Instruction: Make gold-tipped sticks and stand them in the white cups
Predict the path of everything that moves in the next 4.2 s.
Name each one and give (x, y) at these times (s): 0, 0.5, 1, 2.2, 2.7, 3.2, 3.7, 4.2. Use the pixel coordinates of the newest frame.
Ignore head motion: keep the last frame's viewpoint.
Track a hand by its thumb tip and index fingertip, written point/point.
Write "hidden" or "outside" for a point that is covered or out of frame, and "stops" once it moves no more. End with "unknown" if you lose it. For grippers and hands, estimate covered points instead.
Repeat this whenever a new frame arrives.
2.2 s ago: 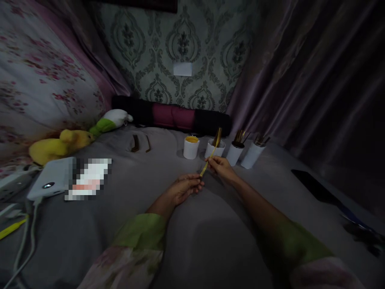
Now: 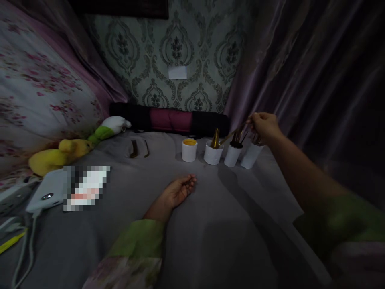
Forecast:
thin gold-tipped stick: (234, 132) (226, 134) (224, 136) (219, 140) stops
right hand: (254, 110)/(246, 118) (236, 112)/(234, 118) (229, 121)/(227, 126) (222, 129)/(220, 132) (221, 128)/(220, 131) unknown

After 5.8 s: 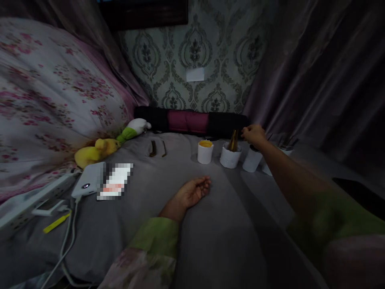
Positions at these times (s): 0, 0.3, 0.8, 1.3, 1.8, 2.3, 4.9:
left hand: (206, 179)/(209, 178) (206, 179)/(208, 178) (205, 179)/(208, 178) (206, 182)/(208, 178) (205, 179)/(208, 176) (197, 166)/(197, 166) (167, 154)/(165, 153)
right hand: (243, 129)/(241, 133) (243, 127)/(240, 132) (235, 136)/(232, 143) (219, 163)/(216, 169) (219, 167)/(216, 174) stops

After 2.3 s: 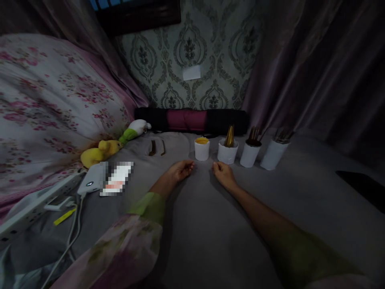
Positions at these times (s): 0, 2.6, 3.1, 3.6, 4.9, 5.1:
left hand: (193, 162)/(193, 162) (165, 152)/(163, 152) unknown

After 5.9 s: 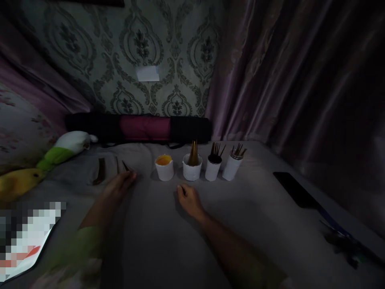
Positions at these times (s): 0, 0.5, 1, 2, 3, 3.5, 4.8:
thin gold-tipped stick: hidden (134, 174) (141, 179) (147, 176) (160, 173) (172, 181) (182, 177)

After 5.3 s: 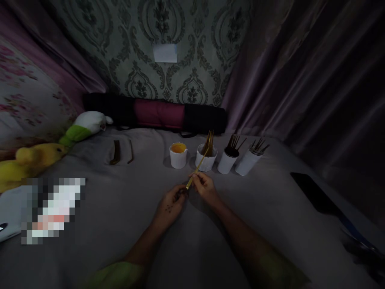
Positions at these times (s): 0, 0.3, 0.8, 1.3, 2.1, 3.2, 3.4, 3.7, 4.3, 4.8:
thin gold-tipped stick: (199, 168) (199, 168) (199, 168) (198, 171) (202, 172) (215, 161) (220, 153) (228, 140) (226, 135) (218, 138)
left hand: (186, 194)/(189, 187) (190, 195)/(189, 187) (190, 195)/(191, 189) (190, 197)/(191, 191) (190, 198)/(191, 192) (184, 191)/(188, 190) (182, 189)/(186, 188) stops
right hand: (194, 176)/(189, 177) (195, 175)/(191, 177) (195, 175)/(192, 179) (197, 174)/(193, 175) (211, 156)/(207, 159) (234, 137)/(230, 143) (243, 127)/(238, 134) (251, 114)/(246, 121) (245, 110)/(239, 116) (227, 118)/(223, 122)

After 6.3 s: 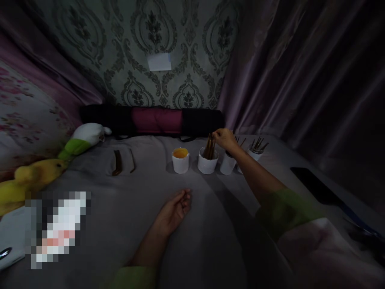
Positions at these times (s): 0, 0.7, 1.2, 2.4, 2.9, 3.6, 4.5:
right hand: (214, 133)/(212, 137) (216, 134)/(214, 134) (216, 133)/(214, 133) (220, 129)/(216, 134) (216, 139)/(211, 147) (198, 174)/(195, 182) (200, 182)/(196, 188)

